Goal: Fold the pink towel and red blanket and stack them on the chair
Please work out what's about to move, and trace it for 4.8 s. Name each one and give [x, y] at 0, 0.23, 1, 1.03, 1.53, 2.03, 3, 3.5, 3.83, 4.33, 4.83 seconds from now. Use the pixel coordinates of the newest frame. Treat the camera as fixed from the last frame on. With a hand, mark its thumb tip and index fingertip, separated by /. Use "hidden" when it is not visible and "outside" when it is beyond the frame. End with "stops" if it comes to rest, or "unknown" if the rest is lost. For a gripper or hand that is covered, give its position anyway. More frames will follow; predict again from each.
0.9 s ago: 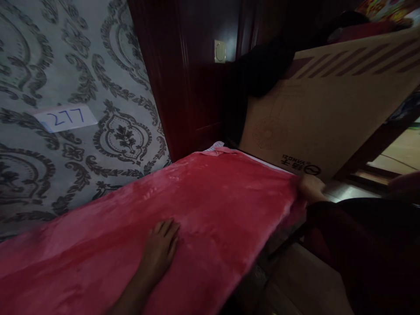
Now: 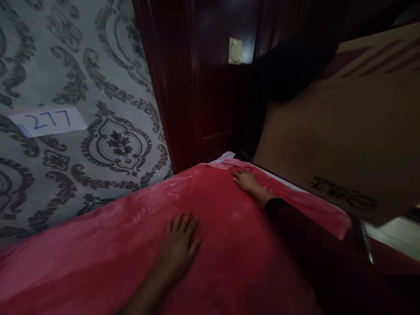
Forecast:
red plush blanket: [148, 258] [151, 238] [153, 239] [153, 239] [135, 277] outside outside hidden hidden hidden hidden
left hand: [197, 237]/[198, 218] [199, 242]/[199, 221] [199, 240]/[199, 220] [199, 239]/[199, 220] [197, 233]/[198, 218] outside [141, 313]/[145, 273] [142, 312]/[147, 272] [147, 313]/[150, 273] outside unknown
right hand: [234, 177]/[232, 174] [229, 167]/[229, 164] unknown

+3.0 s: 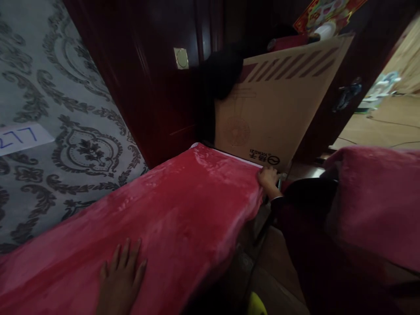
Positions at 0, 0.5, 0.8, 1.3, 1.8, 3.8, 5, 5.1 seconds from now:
red plush blanket: [112, 245] [103, 272] [106, 304] [106, 304] outside [114, 314] [131, 292] [133, 288]
left hand: [138, 263]/[136, 243] [138, 262]/[137, 242] [141, 261]/[139, 241] outside unknown
right hand: [259, 172]/[262, 172] [256, 170]/[255, 165] [213, 190]/[212, 182] unknown

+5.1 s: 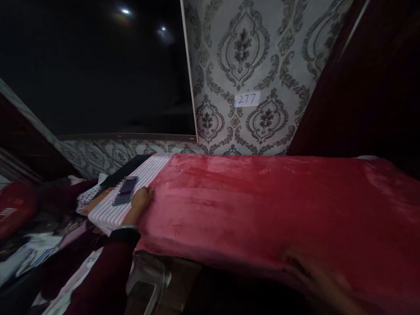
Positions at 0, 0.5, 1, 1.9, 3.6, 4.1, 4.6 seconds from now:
red plush blanket: [272, 210] [269, 210] [268, 211] [249, 196] [240, 189] hidden hidden
left hand: [152, 189]/[147, 193] [151, 182]/[148, 189] [152, 180]/[150, 182] [208, 185]/[209, 181] unknown
right hand: [282, 261]/[282, 266] [283, 263]/[280, 265] [282, 264]/[285, 272] [364, 245]/[361, 229] outside unknown

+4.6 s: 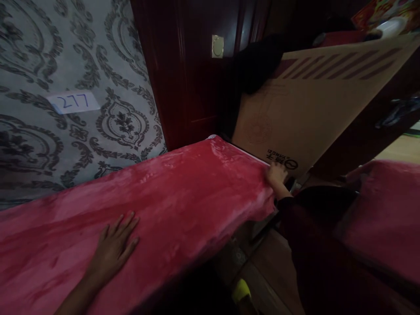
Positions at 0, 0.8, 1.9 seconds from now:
left hand: [135, 237]/[139, 220] outside/[139, 292] outside

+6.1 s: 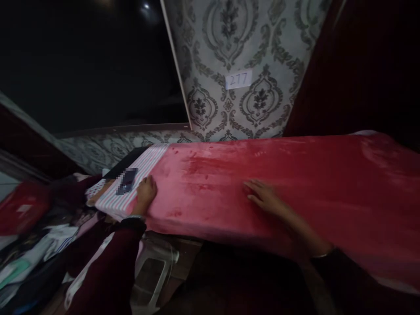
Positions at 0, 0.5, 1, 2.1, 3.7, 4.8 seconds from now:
red plush blanket: [272, 188] [262, 189] hidden [258, 191] [271, 195] [273, 196]
right hand: [248, 195]/[242, 185] [246, 195]/[243, 191] [241, 191]/[239, 187] [238, 187]/[238, 192] [243, 191]/[243, 182] [279, 153]/[278, 153]

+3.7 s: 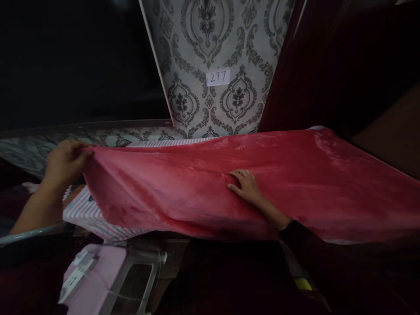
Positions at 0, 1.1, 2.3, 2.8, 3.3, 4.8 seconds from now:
red plush blanket: [253, 184] [255, 183] [275, 140] [275, 149] [252, 176] [250, 178]
right hand: [228, 183]/[227, 175] [257, 146]/[257, 146] [279, 88]/[289, 87] [268, 107]/[268, 109] [244, 207]/[240, 206] [271, 213]/[264, 205]

